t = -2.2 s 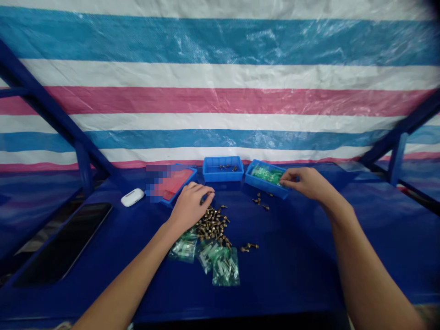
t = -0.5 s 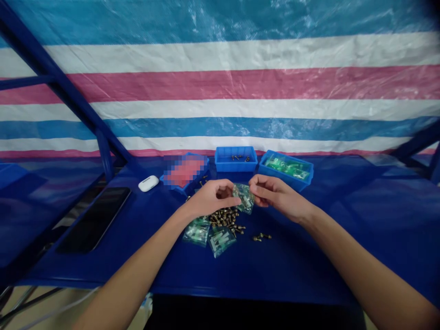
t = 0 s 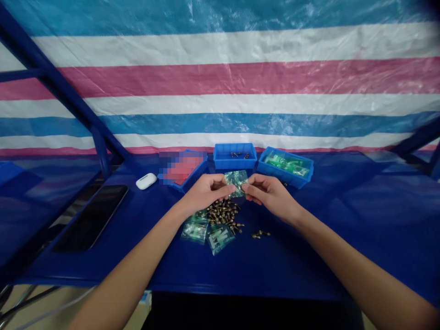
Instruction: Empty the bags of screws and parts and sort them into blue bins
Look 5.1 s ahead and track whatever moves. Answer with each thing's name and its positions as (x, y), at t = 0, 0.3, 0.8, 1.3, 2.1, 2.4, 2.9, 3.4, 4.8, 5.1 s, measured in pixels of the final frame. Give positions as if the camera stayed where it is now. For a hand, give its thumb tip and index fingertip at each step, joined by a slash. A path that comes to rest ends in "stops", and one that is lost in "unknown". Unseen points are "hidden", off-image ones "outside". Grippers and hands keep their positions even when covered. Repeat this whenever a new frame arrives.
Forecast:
small green plastic parts bag: (236, 182) (241, 192) (244, 191) (239, 185) (295, 163) (294, 165) hidden hidden hidden hidden
left hand: (236, 189)/(231, 193) (234, 188)/(232, 185) (238, 192)/(238, 189) (236, 186)/(234, 187) (221, 176)/(224, 169) (221, 176)/(224, 170) (221, 177)/(224, 174) (222, 178)/(225, 176) (224, 180)/(223, 182) (220, 175)/(219, 185)
right hand: (243, 187)/(247, 193) (246, 187)/(245, 186) (244, 190)/(243, 188) (243, 189)/(247, 195) (305, 156)/(305, 158) (307, 158)/(306, 160) (292, 159)/(291, 161) (272, 189)/(274, 191) (239, 184)/(232, 181) (234, 195)/(232, 196)

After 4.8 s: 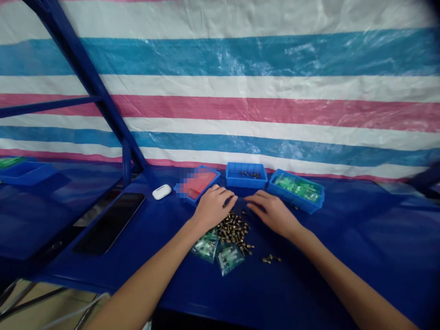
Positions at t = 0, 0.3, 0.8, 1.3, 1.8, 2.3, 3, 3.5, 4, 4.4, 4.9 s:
small green plastic parts bag: (230, 259) (230, 259) (230, 259) hidden hidden hidden (272, 247) (270, 242) (268, 238) (270, 236) (266, 234)
small green plastic parts bag: (205, 247) (205, 247) (205, 247) (205, 247) hidden hidden (242, 236) (245, 239) (245, 238) (244, 237) (244, 242)
small green plastic parts bag: hidden hidden (222, 208) (222, 208) (222, 208) (228, 206) (236, 202) hidden hidden hidden (242, 220)
pile of brass screws: (234, 229) (234, 229) (234, 229) (234, 229) (234, 229) (244, 209) (255, 218) (256, 214) (257, 214) (258, 214) (252, 216)
left hand: (237, 197)/(236, 199) (234, 192)/(232, 202) (219, 179)/(235, 191) (178, 168)/(200, 172) (180, 168)/(195, 171) (227, 190)/(230, 188) (244, 203)/(241, 192) (258, 231)/(250, 196) (254, 219)/(250, 196) (253, 216)/(249, 195) (254, 242)/(253, 198)
right hand: (252, 203)/(245, 199) (246, 213)/(244, 214) (252, 200)/(245, 194) (205, 285)/(200, 252) (187, 242)/(190, 216) (217, 236)/(214, 221) (269, 282)/(271, 228) unknown

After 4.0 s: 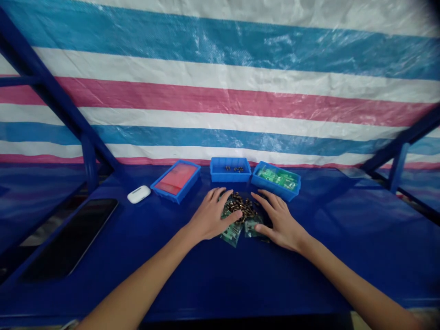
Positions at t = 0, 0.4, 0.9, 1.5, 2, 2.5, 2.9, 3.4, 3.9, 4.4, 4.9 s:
small green plastic parts bag: (254, 229) (255, 228) (251, 226) (246, 223) stops
small green plastic parts bag: (232, 233) (231, 232) (231, 237) (228, 232) (228, 234) (239, 202) (237, 198) (286, 176) (283, 178) hidden hidden
small green plastic parts bag: hidden hidden (228, 215) hidden hidden hidden hidden (223, 202) stops
pile of brass screws: (242, 208) (244, 209) (238, 211) (238, 200) (236, 208) stops
left hand: (240, 213)/(235, 191) (238, 211)/(234, 190) (240, 236)/(238, 193) (236, 215)/(232, 185) (219, 188)/(223, 180) (228, 194)/(230, 191) (234, 201)/(232, 205) (223, 192)/(226, 190) (221, 191)/(223, 190) (221, 199)/(214, 199) (223, 213)/(218, 207)
right hand: (254, 225)/(254, 194) (266, 205)/(258, 194) (242, 208)/(243, 193) (249, 188)/(239, 186) (226, 252)/(231, 229) (240, 209)/(245, 203) (243, 199)/(241, 199) (294, 172)/(293, 170) (288, 180)/(288, 182) (246, 213)/(255, 211) (246, 215)/(253, 217)

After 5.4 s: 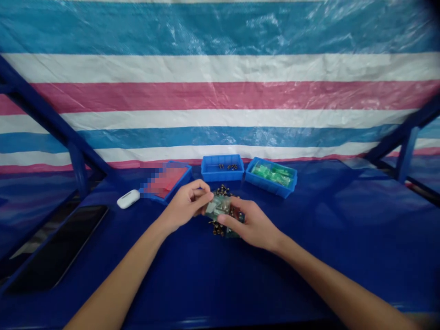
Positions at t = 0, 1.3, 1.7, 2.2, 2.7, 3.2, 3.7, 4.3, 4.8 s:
small green plastic parts bag: (235, 227) (235, 227) (235, 227) (235, 227) (235, 227) (235, 227) (235, 227) (251, 223) (229, 205)
small green plastic parts bag: (217, 207) (265, 169) (264, 167) (264, 164) (263, 167) (258, 170) (256, 171) hidden hidden
left hand: (212, 193)/(206, 196) (204, 192)/(208, 180) (205, 193)/(208, 182) (206, 193)/(208, 183) (206, 193)/(209, 183) (207, 194)/(210, 184) (208, 195)/(210, 187) (208, 193)/(210, 191) (230, 211)/(228, 214)
right hand: (221, 215)/(222, 215) (268, 162)/(267, 166) (267, 157)/(267, 158) (272, 155)/(272, 157) (271, 157)/(270, 160) (257, 162)/(260, 166) (241, 196)/(248, 198) (246, 210)/(253, 215) (240, 195)/(240, 202)

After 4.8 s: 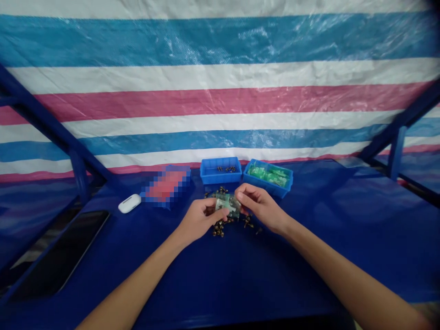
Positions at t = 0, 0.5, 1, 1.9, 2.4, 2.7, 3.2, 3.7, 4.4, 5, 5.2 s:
small green plastic parts bag: (228, 205) (227, 204) (275, 164) hidden hidden hidden hidden hidden hidden hidden hidden
left hand: (229, 211)/(228, 215) (225, 206)/(221, 214) (213, 199)/(215, 194) (207, 196)/(210, 191) (209, 199)/(212, 194) (209, 200)/(210, 202) (203, 197)/(205, 197) (204, 196)/(206, 196) (202, 197)/(204, 198) (207, 201)/(207, 201) (208, 202)/(207, 201)
right hand: (238, 196)/(238, 203) (230, 210)/(233, 213) (272, 163)/(275, 159) (256, 171)/(253, 170) (250, 214)/(249, 213) (244, 203)/(241, 202) (231, 183)/(229, 180) (236, 199)/(236, 200) (223, 168)/(221, 159) (233, 198)/(226, 195) (233, 197)/(229, 197)

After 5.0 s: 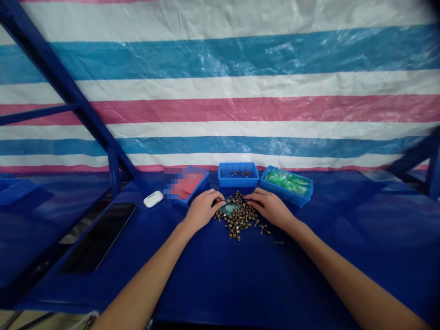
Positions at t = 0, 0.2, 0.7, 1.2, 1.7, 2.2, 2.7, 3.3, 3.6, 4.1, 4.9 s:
left hand: (224, 203)/(224, 203) (225, 204)/(224, 203) (224, 202)/(224, 200) (233, 206)/(232, 203) (228, 198)/(225, 187) (221, 198)/(219, 197) (221, 196)/(221, 197) (228, 198)/(231, 201) (225, 194)/(229, 197) (221, 194)/(223, 196) (234, 204)/(232, 200)
right hand: (250, 202)/(243, 199) (250, 201)/(246, 201) (243, 176)/(238, 168) (236, 203)/(233, 204) (240, 170)/(238, 167) (252, 212)/(252, 209) (256, 212)/(255, 209) (255, 211)/(255, 210) (255, 213)/(258, 212) (247, 190)/(244, 189) (236, 197)/(234, 198)

